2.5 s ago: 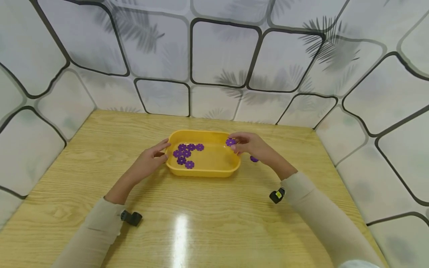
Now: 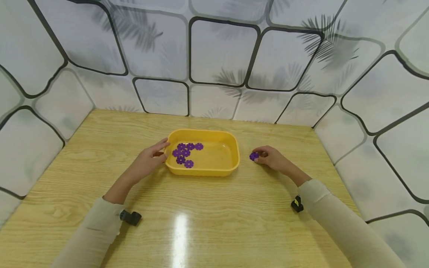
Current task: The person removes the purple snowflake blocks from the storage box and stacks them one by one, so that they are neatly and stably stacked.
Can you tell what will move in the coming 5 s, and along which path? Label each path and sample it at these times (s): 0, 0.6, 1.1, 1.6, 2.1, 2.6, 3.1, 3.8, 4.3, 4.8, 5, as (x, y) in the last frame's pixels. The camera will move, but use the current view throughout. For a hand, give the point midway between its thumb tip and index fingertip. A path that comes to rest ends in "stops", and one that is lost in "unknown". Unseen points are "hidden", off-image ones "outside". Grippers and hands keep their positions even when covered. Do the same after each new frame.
right hand: (253, 155) (258, 148) (244, 137) (220, 141) (203, 147) (196, 148) (190, 158) (190, 162) stops

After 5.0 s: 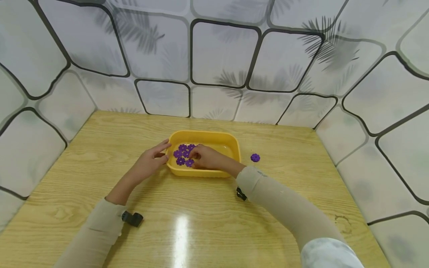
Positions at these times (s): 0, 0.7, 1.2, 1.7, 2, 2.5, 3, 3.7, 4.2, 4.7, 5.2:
purple snowflake block: (190, 163) (191, 160) (191, 159) (191, 160) (192, 162) (192, 158) (192, 157) (193, 153) (193, 150) (199, 149) (204, 146)
right hand: (190, 163) (192, 158) (190, 159) (191, 161) (191, 161) (191, 157) (191, 155) (190, 154) (192, 152) (196, 150) (202, 147)

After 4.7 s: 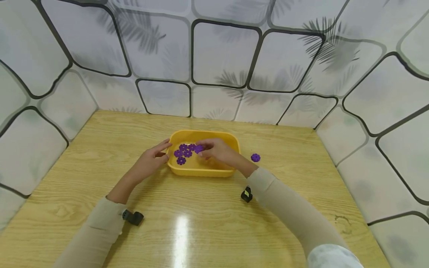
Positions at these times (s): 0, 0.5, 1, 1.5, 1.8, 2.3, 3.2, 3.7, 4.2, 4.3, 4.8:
purple snowflake block: (199, 149) (205, 146) (223, 144) (247, 145) (256, 150) (259, 154) stops
right hand: (197, 149) (202, 146) (221, 144) (244, 145) (254, 149) (256, 154) stops

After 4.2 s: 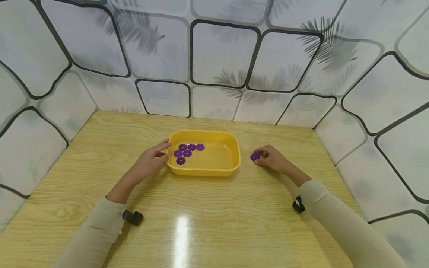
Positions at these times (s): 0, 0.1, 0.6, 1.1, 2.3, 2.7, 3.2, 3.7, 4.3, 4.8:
right hand: (253, 157) (253, 157) (254, 156) (253, 148) (205, 142) (199, 145) (199, 147) (199, 149) (198, 153) (197, 154)

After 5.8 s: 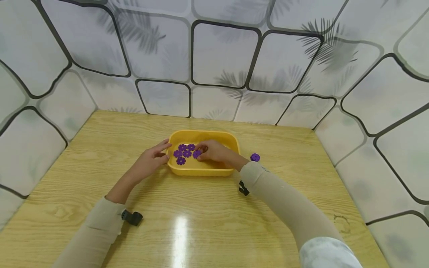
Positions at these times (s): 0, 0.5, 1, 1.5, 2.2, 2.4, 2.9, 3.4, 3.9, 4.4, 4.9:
purple snowflake block: (197, 154) (198, 147) (207, 142) (227, 141) (253, 146) (256, 150) (258, 155) stops
right hand: (196, 155) (197, 147) (207, 143) (226, 141) (252, 147) (255, 150) (257, 154) stops

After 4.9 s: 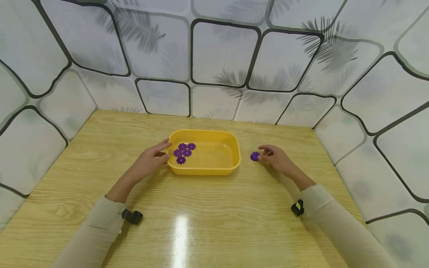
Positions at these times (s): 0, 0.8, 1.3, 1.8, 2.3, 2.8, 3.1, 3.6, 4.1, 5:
right hand: (257, 152) (236, 139) (215, 142) (202, 145) (195, 145) (193, 146) stops

